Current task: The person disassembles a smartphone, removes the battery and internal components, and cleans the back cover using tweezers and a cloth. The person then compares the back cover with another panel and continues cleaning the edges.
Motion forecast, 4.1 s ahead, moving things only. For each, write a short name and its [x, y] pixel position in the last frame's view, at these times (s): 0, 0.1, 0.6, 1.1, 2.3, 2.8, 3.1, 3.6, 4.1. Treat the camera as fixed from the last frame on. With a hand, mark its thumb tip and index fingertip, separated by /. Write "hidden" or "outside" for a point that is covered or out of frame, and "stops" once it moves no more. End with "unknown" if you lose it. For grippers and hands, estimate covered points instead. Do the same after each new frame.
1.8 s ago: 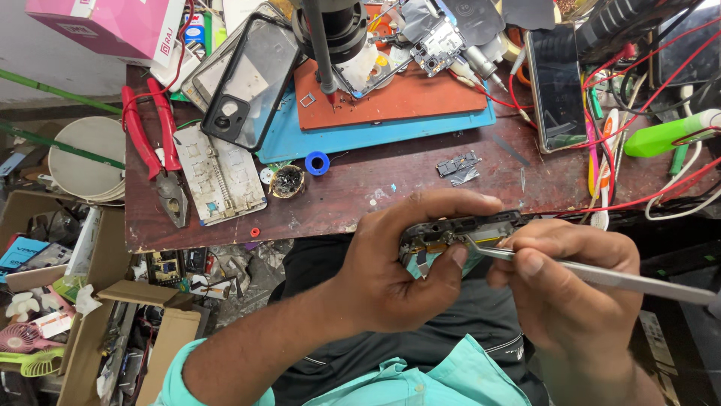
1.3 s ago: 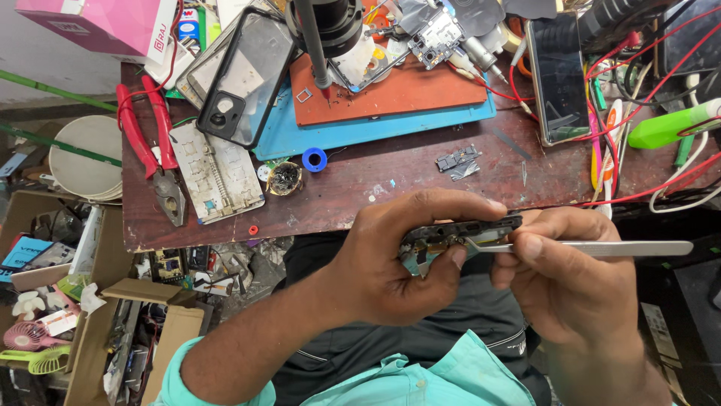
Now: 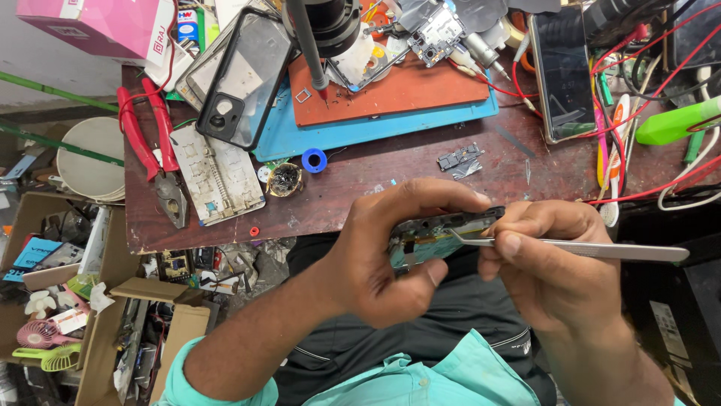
opened smartphone body with battery and black frame: [442, 237] [443, 238] [447, 238] [448, 243] [431, 218] [409, 221] [437, 267] [461, 328] [460, 318]
curved metal tweezers: [572, 248] [572, 246] [571, 240] [571, 242] [561, 192] [627, 192] [646, 286] [616, 348] [595, 351]
tiny red rubber phone part: hidden hidden hidden hidden [394, 187] [357, 186] [390, 232] [434, 279] [440, 282]
left hand: [416, 267]/[467, 204] [420, 264]/[467, 205] [413, 256]/[471, 219] [423, 258]/[474, 223] [418, 209]/[448, 164] [385, 205]/[421, 153] [412, 260]/[461, 204] [435, 293]/[510, 253] [426, 276]/[515, 247]
right hand: [515, 245]/[520, 238] [513, 242]/[515, 242] [519, 240]/[513, 244] [522, 241]/[519, 251] [610, 200]/[587, 208] [669, 209]/[651, 215] [625, 286]/[615, 259] [540, 327]/[565, 290] [530, 328]/[555, 305]

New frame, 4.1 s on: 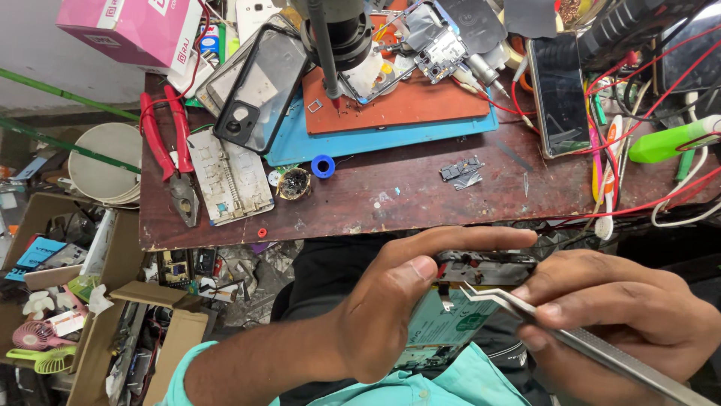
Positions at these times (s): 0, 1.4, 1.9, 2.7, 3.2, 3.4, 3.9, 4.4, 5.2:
opened smartphone body with battery and black frame: [460, 308] [472, 295] [472, 303] [402, 234] [395, 217] [398, 221] [403, 229] [402, 229] [403, 150]
curved metal tweezers: [586, 344] [595, 328] [596, 312] [562, 164] [510, 130] [520, 132] hidden hidden hidden
tiny red rubber phone part: [442, 271] hidden hidden [466, 129] [441, 104] stops
left hand: [429, 267]/[511, 245] [449, 290]/[510, 246] [453, 293]/[510, 261] [348, 158]/[415, 123] [339, 148]/[401, 115] [342, 139]/[411, 117] [336, 136]/[421, 122] [350, 152]/[425, 120] [407, 185]/[386, 131]
right hand: [525, 325]/[548, 300] [534, 321]/[536, 300] [547, 321]/[551, 304] [517, 144]/[514, 140] [467, 111]/[472, 109] [479, 113]/[485, 109] [434, 188]/[440, 166] [426, 192]/[431, 172] [425, 211]/[472, 167]

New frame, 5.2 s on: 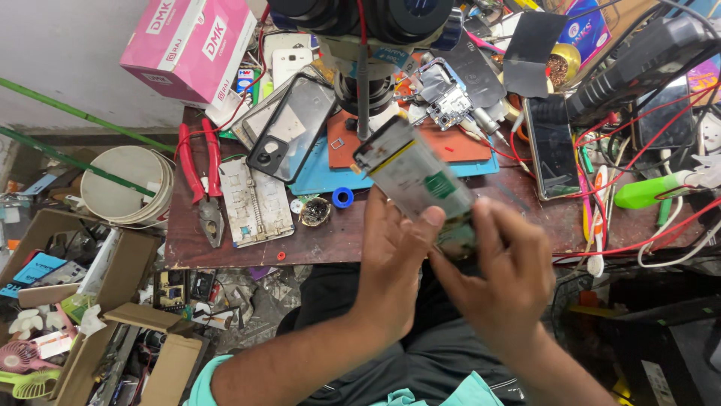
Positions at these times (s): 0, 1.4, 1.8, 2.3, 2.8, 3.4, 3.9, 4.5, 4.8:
opened smartphone body with battery and black frame: [422, 187] [409, 222] [436, 226] [419, 225] [420, 227] [433, 223] [444, 261] [447, 262] [440, 256]
left hand: [428, 218]/[407, 170] [394, 198]/[437, 169] [466, 239]/[443, 186] [456, 232]/[430, 185] [452, 234]/[430, 192] [442, 263]/[414, 168] [440, 295]/[453, 204] [441, 298]/[455, 211] [448, 300]/[447, 201]
right hand: [438, 241]/[483, 204] [445, 303]/[457, 281] [484, 243]/[455, 213] [439, 243]/[429, 195] [441, 249]/[434, 196] [501, 211]/[463, 188] [480, 221]/[477, 207] [480, 230]/[479, 217] [497, 200]/[480, 174]

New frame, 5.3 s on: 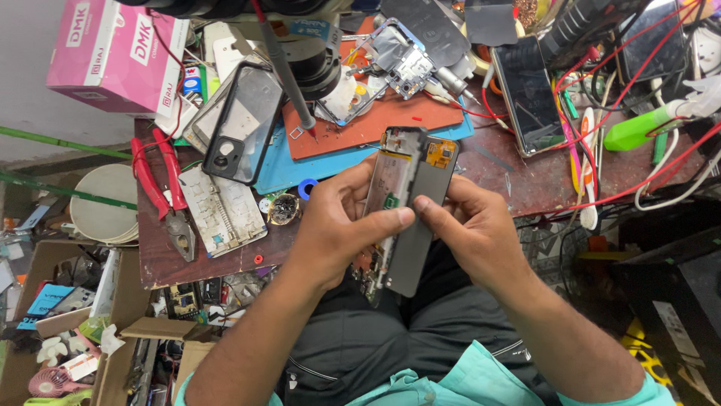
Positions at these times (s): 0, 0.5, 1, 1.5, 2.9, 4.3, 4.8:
opened smartphone body with battery and black frame: [386, 209] [367, 208] [365, 206] [359, 206] [344, 226] [342, 246] [342, 244]
grey-backed display panel with orange flex cable: [421, 217] [421, 212] [432, 210] [441, 207] [487, 238] [492, 265] [490, 264]
left hand: [407, 217]/[409, 162] [356, 192]/[398, 167] [336, 193]/[394, 170] [330, 196]/[403, 155] [277, 220]/[428, 171] [265, 252]/[437, 185] [266, 247]/[436, 185]
right hand: [422, 202]/[412, 187] [444, 195]/[426, 192] [458, 193]/[437, 183] [471, 187]/[449, 174] [524, 229]/[503, 210] [516, 227]/[488, 225] [515, 226]/[485, 218]

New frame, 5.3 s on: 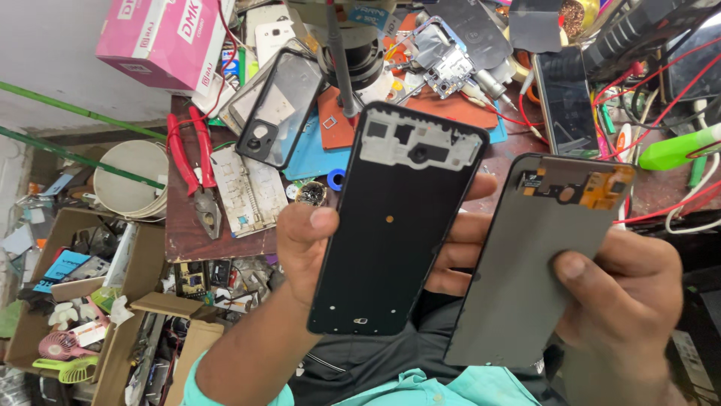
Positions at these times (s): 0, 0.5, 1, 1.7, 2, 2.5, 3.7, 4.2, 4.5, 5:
opened smartphone body with battery and black frame: [391, 222] [399, 227] [394, 223] [389, 230] [385, 240] [374, 270] [148, 264] [100, 266] [149, 236] [236, 247]
grey-backed display panel with orange flex cable: [535, 263] [536, 243] [522, 247] [516, 255] [511, 260] [501, 312] [495, 122] [514, 15] [586, 30] outside
left hand: [329, 216]/[486, 188] [341, 237]/[480, 173] [332, 230]/[466, 179] [328, 240]/[457, 183] [322, 261]/[453, 196] [303, 299]/[437, 231] [89, 325]/[222, 164] [171, 299]/[321, 159] [183, 258]/[356, 122] [150, 269]/[331, 133]
right hand: [573, 256]/[549, 243] [561, 244]/[558, 229] [551, 246]/[545, 231] [539, 257]/[539, 224] [538, 262]/[534, 232] [530, 314]/[536, 288] [509, 125]/[517, 77] [516, 8]/outside [609, 57]/outside outside

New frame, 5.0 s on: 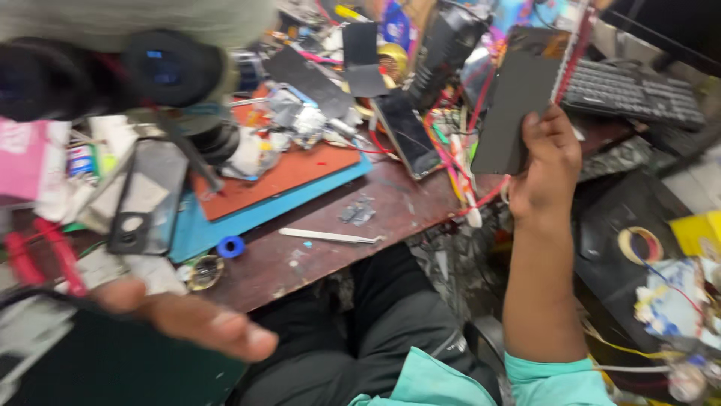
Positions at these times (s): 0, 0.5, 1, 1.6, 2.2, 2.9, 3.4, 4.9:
opened smartphone body with battery and black frame: [101, 361] [228, 313] [83, 339] [181, 296] [290, 245] [290, 281] [308, 291] [315, 239]
curved metal tweezers: [330, 237] [330, 237] [330, 237] [330, 237] [330, 237] [334, 237] [433, 174] [355, 271]
grey-backed display panel with orange flex cable: [518, 101] [503, 115] [349, 84] [311, 80] [314, 90] stops
left hand: outside/[188, 220] [149, 348]/[281, 188] outside/[151, 216] [100, 330]/[252, 202] [249, 227]/[315, 219] [275, 270]/[299, 258] [340, 303]/[302, 249] [288, 205]/[327, 206]
right hand: [533, 117]/[536, 102] [514, 127]/[523, 134] [352, 75]/[351, 59] [309, 69]/[326, 56] [377, 203]/[372, 185] [342, 242]/[346, 230] [415, 186]/[412, 171] [324, 280]/[330, 274]

